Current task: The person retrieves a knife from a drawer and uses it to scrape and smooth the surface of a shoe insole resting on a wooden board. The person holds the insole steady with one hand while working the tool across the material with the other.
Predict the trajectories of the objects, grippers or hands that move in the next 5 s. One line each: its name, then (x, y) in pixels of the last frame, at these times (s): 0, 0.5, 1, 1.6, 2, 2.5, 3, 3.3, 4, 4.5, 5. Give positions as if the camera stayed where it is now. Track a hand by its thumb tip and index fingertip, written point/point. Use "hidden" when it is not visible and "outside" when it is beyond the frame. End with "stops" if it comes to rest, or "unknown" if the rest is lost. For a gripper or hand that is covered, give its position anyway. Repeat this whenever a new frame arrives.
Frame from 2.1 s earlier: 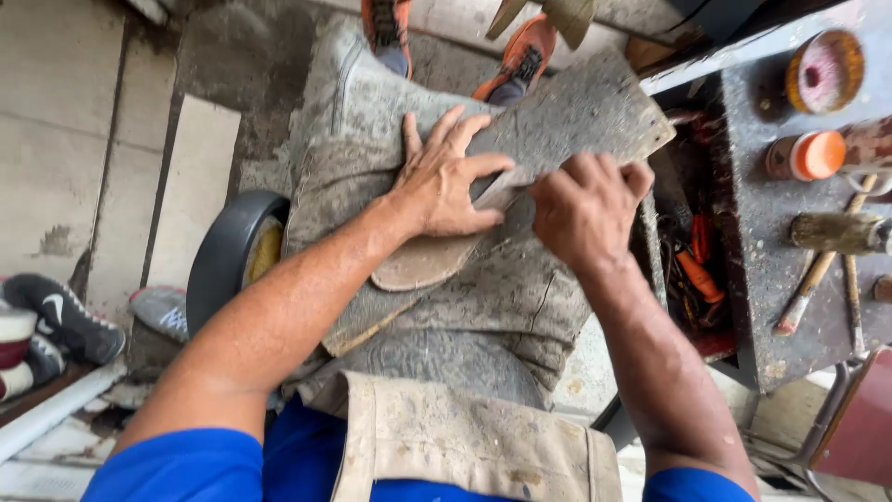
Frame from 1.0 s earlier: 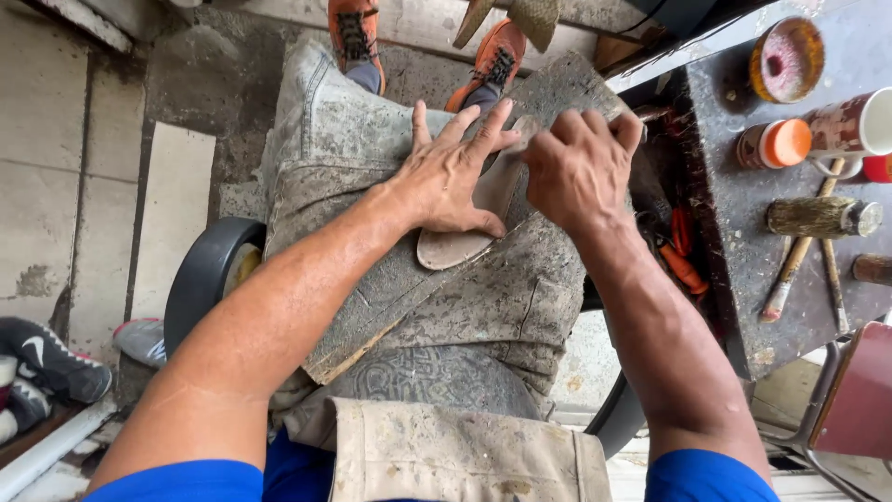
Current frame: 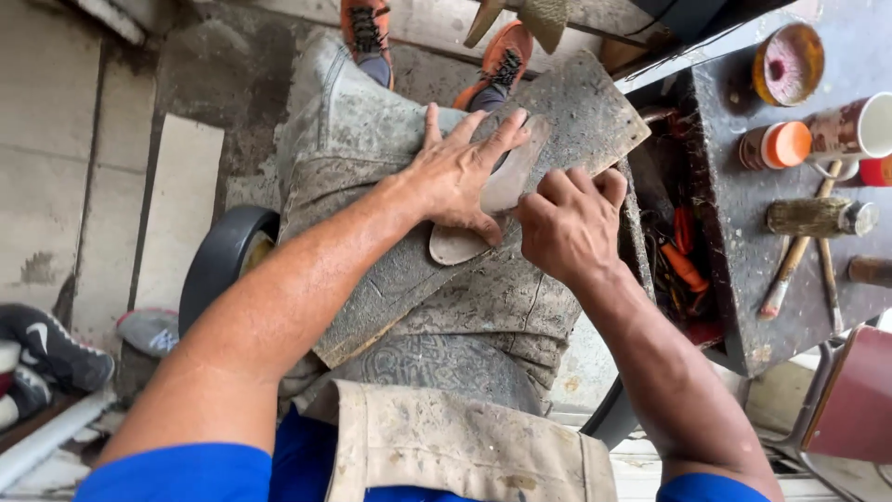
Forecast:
tan shoe insole: (499, 190) (501, 193) (501, 194) (502, 189) (502, 198) (488, 191) (500, 160) stops
knife with dark red handle: (519, 212) hidden hidden hidden hidden (527, 197) (535, 160) (533, 162) (530, 168) (528, 191) (525, 214)
left hand: (507, 253)/(519, 109) (503, 258)/(519, 109) (503, 260)/(520, 106) (498, 259)/(516, 108) (505, 264)/(518, 109) (477, 275)/(496, 130) (503, 248)/(501, 100) (502, 248)/(496, 101) (495, 244)/(502, 107) stops
right hand: (535, 199)/(539, 211) (546, 175)/(552, 187) (544, 191)/(549, 206) (541, 195)/(547, 210) (538, 178)/(545, 186) (528, 191)/(542, 192) (527, 153)/(548, 161) (534, 160)/(547, 171) (544, 172)/(545, 185) (542, 177)/(549, 191) (538, 201)/(545, 210)

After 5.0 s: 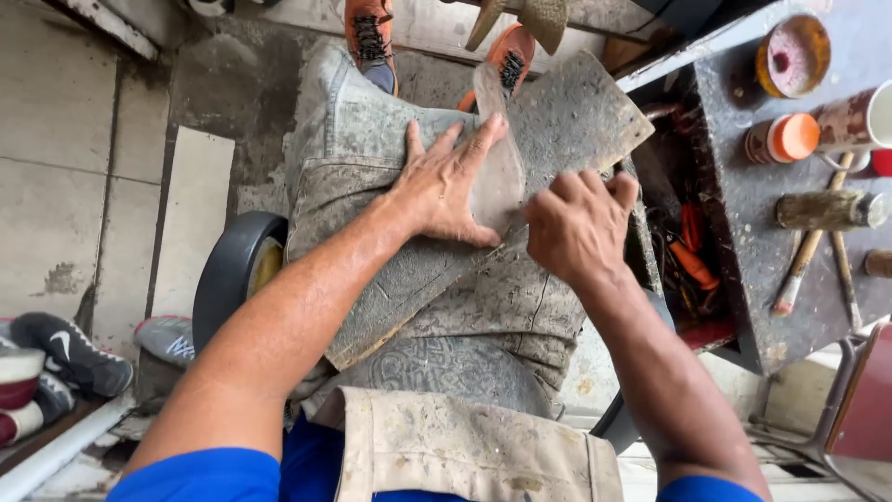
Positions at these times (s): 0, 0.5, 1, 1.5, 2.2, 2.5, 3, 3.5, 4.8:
knife with dark red handle: (527, 211) (522, 196) (522, 190) (522, 184) (516, 205) (513, 214) (508, 230) (536, 161) (522, 221)
left hand: (495, 240)/(503, 109) (495, 253)/(507, 119) (498, 261)/(505, 119) (499, 264)/(497, 112) (494, 263)/(496, 115) (494, 263)/(506, 136) (500, 178)/(515, 148) (485, 221)/(501, 122) (475, 248)/(495, 116)
right hand: (539, 198)/(547, 207) (530, 204)/(536, 216) (541, 174)/(544, 184) (533, 171)/(541, 182) (530, 155)/(542, 164) (532, 178)/(545, 189) (513, 212)/(523, 222) (536, 151)/(547, 165) (526, 208)/(536, 219)

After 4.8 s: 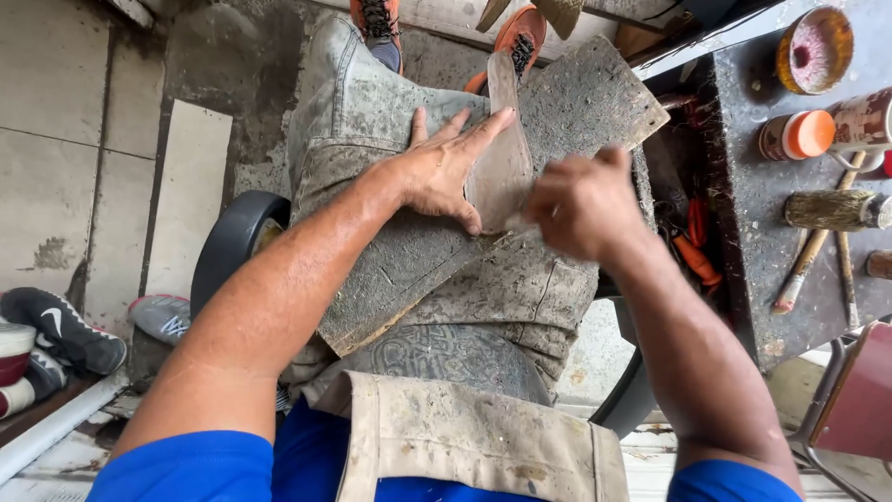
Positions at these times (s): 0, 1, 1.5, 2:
tan shoe insole: (503, 151) (550, 152) (569, 223) (560, 190)
knife with dark red handle: (530, 218) (540, 311) (566, 325) (566, 325)
left hand: (481, 244)/(505, 109) (536, 184)/(544, 96) (529, 264)/(561, 204) (509, 176)/(519, 120)
right hand: (533, 204)/(544, 215) (546, 310)/(559, 281) (583, 277)/(612, 230) (587, 243)/(609, 208)

